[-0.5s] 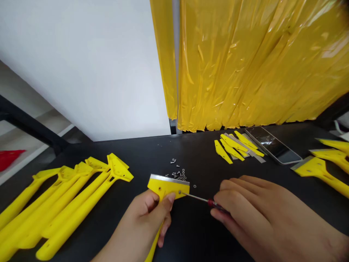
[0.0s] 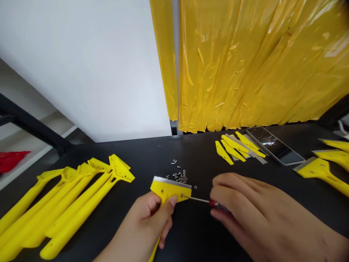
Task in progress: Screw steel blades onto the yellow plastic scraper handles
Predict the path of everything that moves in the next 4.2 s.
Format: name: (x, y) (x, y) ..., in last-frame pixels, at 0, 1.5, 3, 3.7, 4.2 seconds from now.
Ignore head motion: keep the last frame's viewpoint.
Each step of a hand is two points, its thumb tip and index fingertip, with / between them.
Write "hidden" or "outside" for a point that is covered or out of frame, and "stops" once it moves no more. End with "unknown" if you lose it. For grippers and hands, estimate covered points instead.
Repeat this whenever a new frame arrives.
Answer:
yellow scraper with fitted blade: (166, 202) (167, 202) (162, 203) (171, 209) (196, 240)
red-handled screwdriver: (213, 203) (213, 207) (249, 185) (244, 180) hidden
left hand: (178, 194)/(167, 225) (183, 195)/(169, 222) (167, 181)/(175, 197) (174, 190)/(187, 212) (202, 228)/(211, 249)
right hand: (218, 207)/(217, 211) (219, 210)/(222, 220) (223, 181)/(227, 190) (206, 196)/(205, 201) (205, 204)/(202, 224)

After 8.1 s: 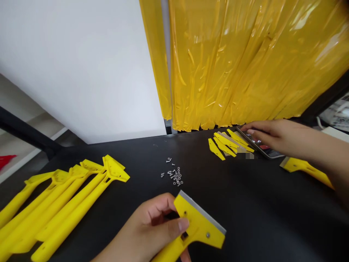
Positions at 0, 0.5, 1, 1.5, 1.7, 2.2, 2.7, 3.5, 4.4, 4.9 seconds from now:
yellow scraper with fitted blade: (188, 233) (200, 245) (192, 234) (191, 232) stops
red-handled screwdriver: hidden hidden (204, 180) (227, 161) (207, 165) (202, 164) (200, 165) (202, 164) stops
left hand: (191, 215)/(186, 219) (203, 252)/(200, 247) (193, 227)/(193, 228) unknown
right hand: (249, 132)/(242, 132) (206, 180)/(193, 176) (197, 177)/(188, 176) (204, 158)/(209, 168) (208, 139)/(207, 161) (198, 148)/(199, 165) (195, 151)/(197, 167) (198, 149)/(199, 165) (200, 146)/(200, 162) (199, 147)/(200, 163)

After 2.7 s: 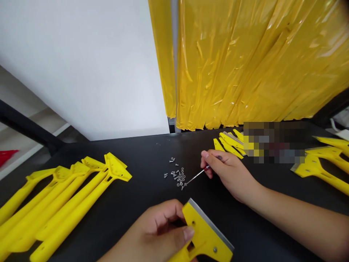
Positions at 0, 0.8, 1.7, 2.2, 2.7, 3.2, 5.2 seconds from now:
yellow scraper with fitted blade: (197, 240) (195, 240) (196, 239) (195, 239) (195, 238) (196, 241) (189, 229)
red-handled screwdriver: (207, 167) (208, 166) (209, 164) (209, 163) (209, 163) (205, 176) (220, 187)
small steel screw: hidden hidden hidden hidden hidden (181, 186) (184, 205)
left hand: (200, 228)/(194, 230) (198, 225)/(191, 227) (199, 224)/(192, 228) (199, 225)/(191, 229) (199, 225)/(192, 229) (200, 229)/(192, 231) (185, 209)/(187, 215)
right hand: (202, 152)/(203, 169) (204, 150)/(205, 167) (207, 147)/(206, 164) (206, 148)/(206, 164) (206, 147)/(208, 163) (202, 165)/(206, 180) (218, 166)/(221, 190)

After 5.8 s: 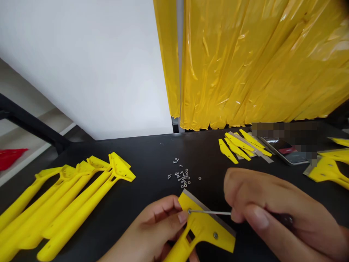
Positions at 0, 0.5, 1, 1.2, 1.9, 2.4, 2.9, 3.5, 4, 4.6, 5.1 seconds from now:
yellow scraper with fitted blade: (194, 233) (193, 233) (193, 234) (183, 221) (168, 206) (168, 204) (168, 198) (168, 199) (168, 200) stops
red-handled screwdriver: (237, 215) (234, 232) (232, 236) (223, 231) (211, 213) (211, 212) (207, 197) (208, 204) (208, 200) (208, 204) (212, 199)
small steel screw: (190, 211) (191, 214) (193, 215) (182, 202) (167, 192) (166, 190) (165, 183) (166, 185) stops
left hand: (192, 210)/(192, 219) (194, 212)/(193, 219) (198, 216)/(194, 225) (188, 204)/(183, 214) (176, 195)/(171, 204) (171, 192)/(169, 201) (171, 188)/(169, 194) (170, 195)/(168, 202) (172, 191)/(170, 198) stops
right hand: (243, 228)/(230, 215) outside/(241, 256) (231, 253)/(236, 259) (226, 224)/(236, 251) (216, 217)/(219, 223) (217, 218)/(221, 224) (218, 208)/(210, 204) (227, 207)/(211, 214) (225, 210)/(209, 205) (214, 211)/(218, 222) (215, 204)/(226, 222)

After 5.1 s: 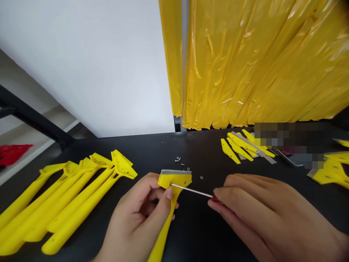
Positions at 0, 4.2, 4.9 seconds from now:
red-handled screwdriver: (214, 197) (252, 141) (259, 141)
right hand: (218, 203)/(228, 221) (240, 141)/(246, 144) (244, 139)/(244, 145)

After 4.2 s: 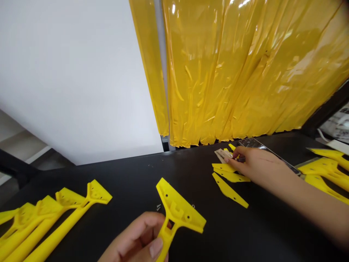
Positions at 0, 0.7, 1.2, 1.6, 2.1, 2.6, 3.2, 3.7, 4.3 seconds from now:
red-handled screwdriver: (240, 158) (246, 159) (250, 227) (257, 244) (255, 256) (255, 253) (252, 254) (253, 217) (242, 204)
steel blade: (225, 156) (227, 153) (219, 235) (223, 252) (218, 251) (220, 256) (220, 256) outside (199, 239)
yellow plastic cover plate: (230, 191) (230, 191) (230, 191) (230, 191) (230, 191) (230, 191) (230, 191) (226, 203) (228, 207)
right hand: (229, 158)/(236, 161) (232, 157)/(233, 163) (211, 229)/(228, 242) (216, 248)/(230, 259) (212, 251)/outside (213, 251)/outside (215, 256)/outside (230, 210)/(236, 217) (229, 211)/(237, 209)

